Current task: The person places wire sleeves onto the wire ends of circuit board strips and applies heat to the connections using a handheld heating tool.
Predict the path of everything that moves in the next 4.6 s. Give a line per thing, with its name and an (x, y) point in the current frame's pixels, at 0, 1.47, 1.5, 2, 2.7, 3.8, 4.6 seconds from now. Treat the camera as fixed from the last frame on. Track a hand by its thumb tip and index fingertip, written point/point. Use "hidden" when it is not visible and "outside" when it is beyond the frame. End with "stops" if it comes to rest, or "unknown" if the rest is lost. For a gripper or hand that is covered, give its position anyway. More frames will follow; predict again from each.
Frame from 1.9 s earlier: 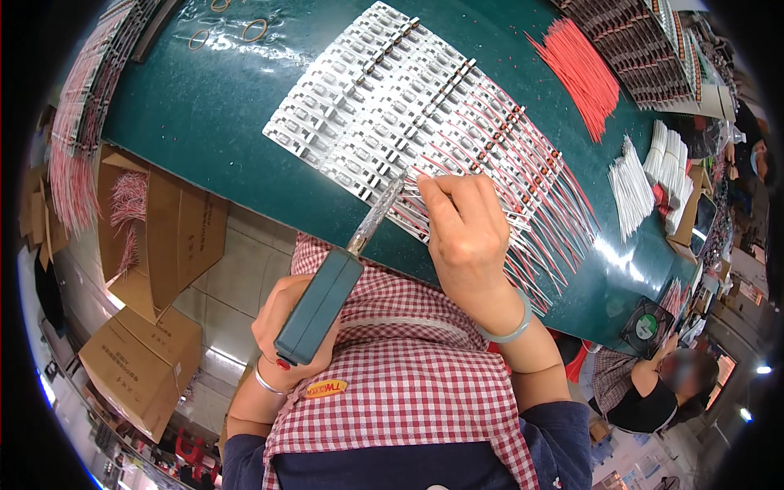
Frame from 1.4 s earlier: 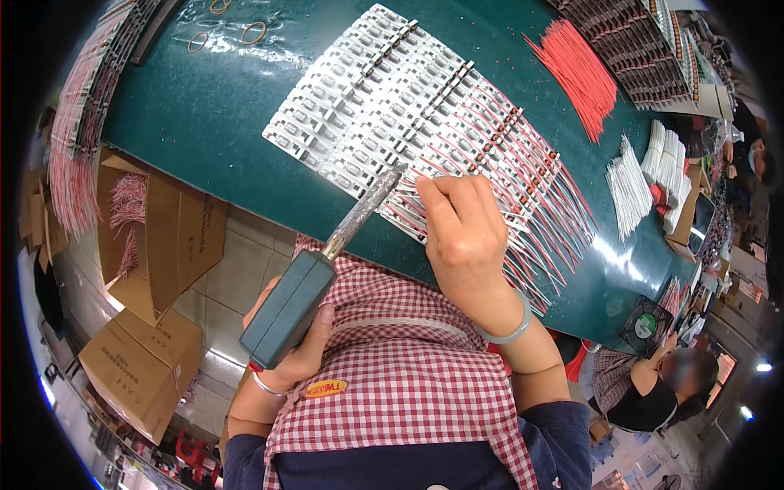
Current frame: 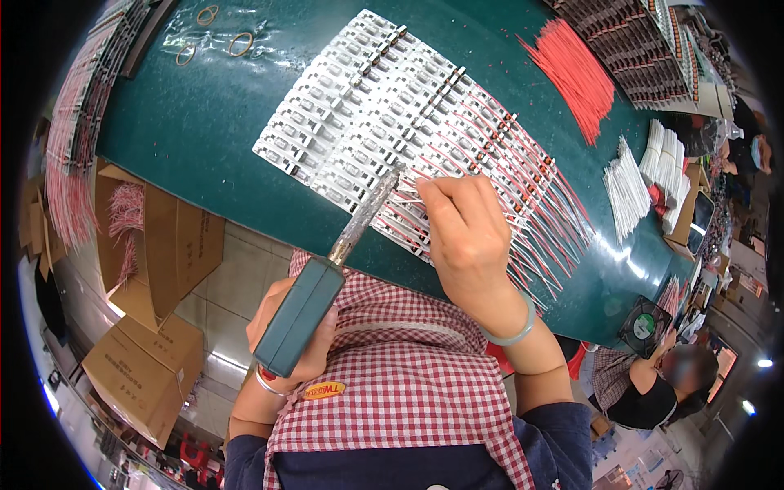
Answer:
dark green soldering gun: (310, 301) (316, 292) (317, 292) (328, 283) (320, 286) (326, 274) (330, 273)
few white wires: (410, 187) (421, 177) (421, 177) (415, 171) (415, 169) (431, 165) (425, 168)
left hand: (325, 312)/(319, 298) (331, 306)/(325, 287) (332, 305)/(325, 286) (336, 299)/(332, 278) (327, 311)/(322, 290) (334, 292)/(331, 271) (335, 292)/(334, 271)
right hand: (435, 211)/(430, 183) (447, 196)/(438, 173) (448, 193)/(439, 171) (438, 197)/(433, 166) (433, 197)/(431, 166) (453, 190)/(451, 161) (448, 186)/(442, 165)

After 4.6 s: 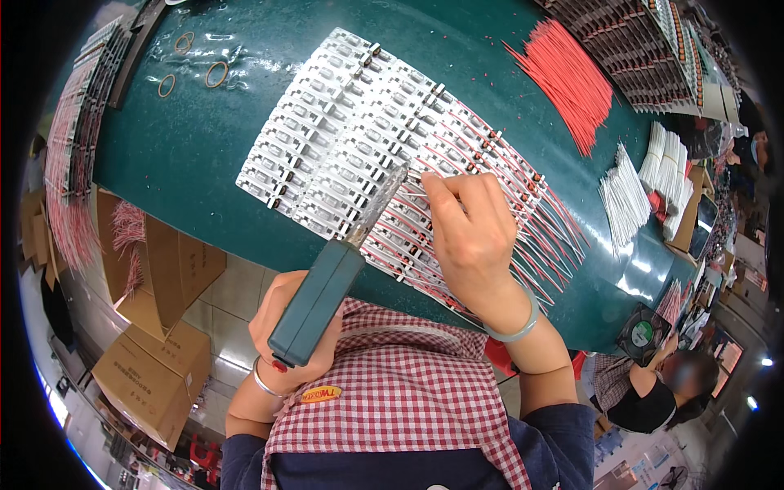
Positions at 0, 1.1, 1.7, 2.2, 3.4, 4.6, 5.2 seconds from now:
dark green soldering gun: (326, 285) (322, 292) (318, 283) (333, 272) (330, 262) (320, 253) (341, 243)
few white wires: (416, 180) (417, 178) (423, 167) (422, 167) (432, 160) (440, 132) (436, 138)
left hand: (332, 303)/(329, 284) (332, 305)/(331, 288) (334, 302)/(327, 281) (341, 291)/(336, 274) (340, 288)/(337, 270) (341, 282)/(330, 255) (349, 275)/(347, 252)
right hand: (440, 197)/(432, 178) (439, 209)/(434, 175) (447, 189)/(441, 167) (446, 193)/(438, 168) (452, 181)/(448, 161) (456, 159)/(454, 131) (451, 158)/(452, 144)

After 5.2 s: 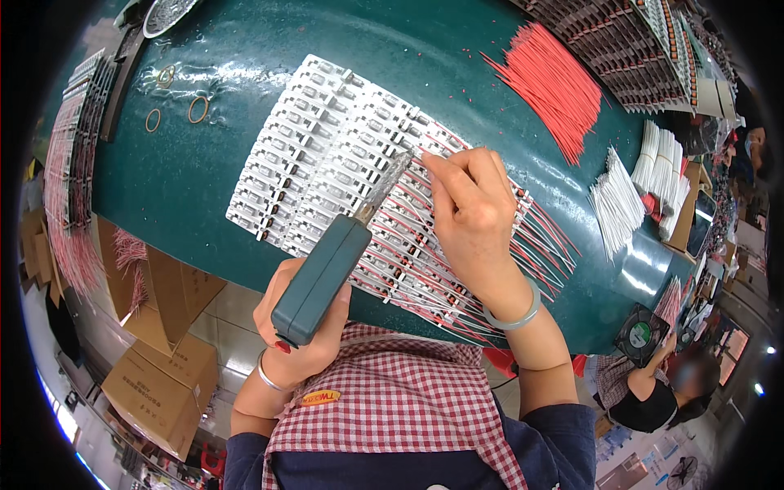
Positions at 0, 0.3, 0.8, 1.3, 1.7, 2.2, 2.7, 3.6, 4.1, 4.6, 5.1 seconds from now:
dark green soldering gun: (331, 263) (330, 263) (232, 266) (139, 267) (84, 266) (119, 250) (157, 252) (333, 242) (338, 248) (324, 246) (342, 230)
bunch of white wires: hidden hidden hidden hidden (615, 183) (654, 191) (602, 156) (527, 192) (527, 193) (534, 189) (531, 183)
right hand: (434, 174)/(434, 161) (434, 173)/(434, 160) (435, 166)/(435, 158) (598, 201)/(606, 187) (606, 185)/(609, 180) (639, 192)/(639, 172) (534, 149)/(536, 142) (451, 180)/(444, 144) (450, 179)/(443, 146) (459, 171)/(448, 140) (461, 165)/(447, 132)

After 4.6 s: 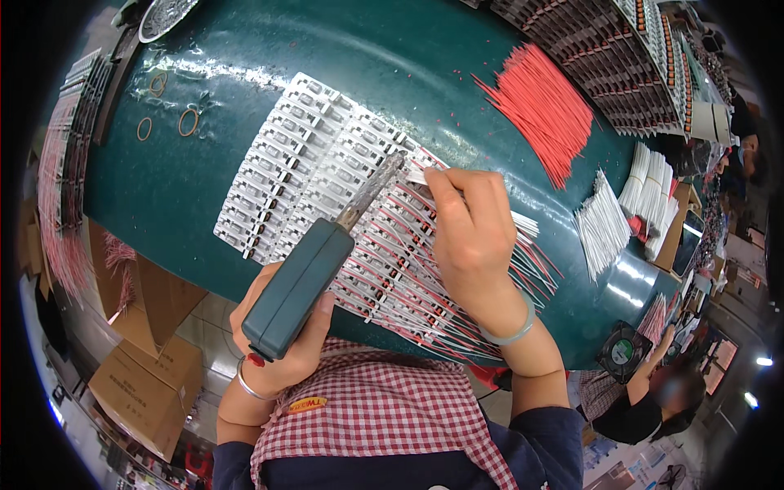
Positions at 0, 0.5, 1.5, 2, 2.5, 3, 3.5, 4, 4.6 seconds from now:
dark green soldering gun: (309, 272) (325, 258) (269, 258) (257, 238) (276, 223) (270, 225) (254, 242) (269, 239) (270, 238)
bunch of white wires: (518, 223) (516, 215) (534, 214) (479, 173) (476, 169) (474, 168) (472, 169) (466, 168) (466, 168)
left hand: (321, 299)/(312, 275) (331, 288)/(324, 270) (304, 287)/(285, 258) (280, 269)/(265, 248) (289, 256)/(278, 236) (285, 256)/(274, 237) (275, 266)/(260, 246) (280, 266)/(269, 249) (281, 266)/(270, 249)
right hand: (444, 200)/(434, 171) (446, 193)/(433, 161) (453, 199)/(452, 164) (394, 157)/(379, 124) (392, 156)/(378, 122) (389, 154)/(377, 123) (386, 164)/(372, 131) stops

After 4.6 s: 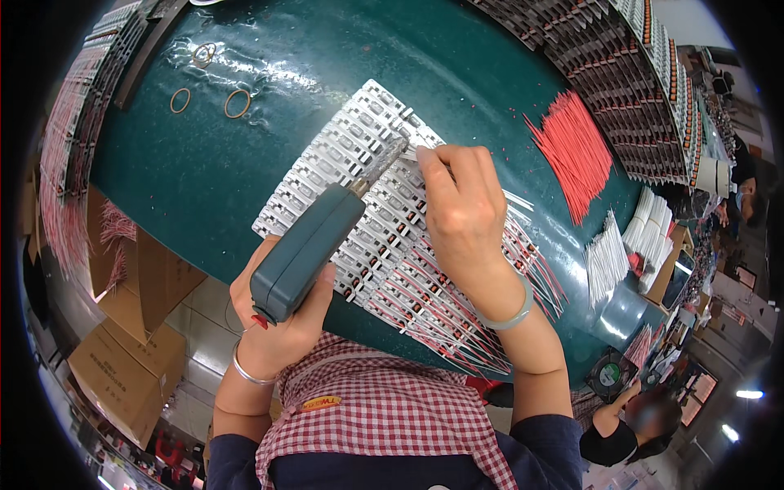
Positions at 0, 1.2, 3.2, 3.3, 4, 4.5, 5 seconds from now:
dark green soldering gun: (317, 240) (309, 255) (276, 278) (276, 278) (296, 277) stops
bunch of white wires: (511, 198) (504, 207) (497, 213) (496, 214) (487, 219) stops
left hand: (325, 270)/(318, 252) (318, 282)/(310, 265) (302, 302)/(284, 277) (301, 303)/(284, 278) (305, 302)/(295, 284) stops
right hand: (431, 182)/(429, 151) (423, 192)/(419, 161) (415, 202)/(409, 172) (413, 205)/(408, 174) (407, 207)/(403, 181) stops

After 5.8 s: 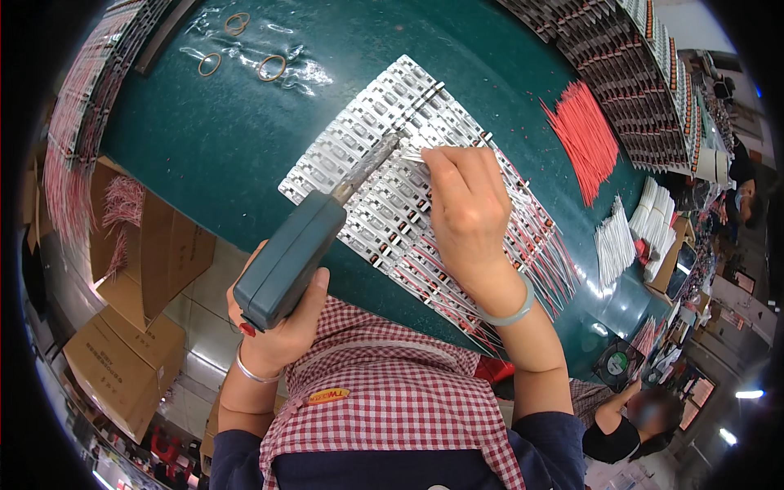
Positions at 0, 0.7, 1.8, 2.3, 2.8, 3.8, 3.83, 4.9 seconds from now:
dark green soldering gun: (301, 246) (313, 251) (306, 262) (291, 269) (294, 273) (288, 281) (288, 281) (276, 288)
bunch of white wires: (512, 190) (504, 196) (498, 205) (497, 206) (490, 213) (488, 222) stops
left hand: (319, 275)/(304, 252) (320, 277)/(314, 261) (315, 287)/(307, 269) (309, 291)/(298, 271) (309, 293)/(299, 275) (304, 302)/(292, 282) (303, 302)/(292, 282) (297, 305)/(285, 288)
right hand: (440, 171)/(431, 153) (428, 185)/(424, 159) (422, 198)/(415, 170) (420, 195)/(414, 170) (414, 196)/(403, 179) (412, 213)/(404, 184) stops

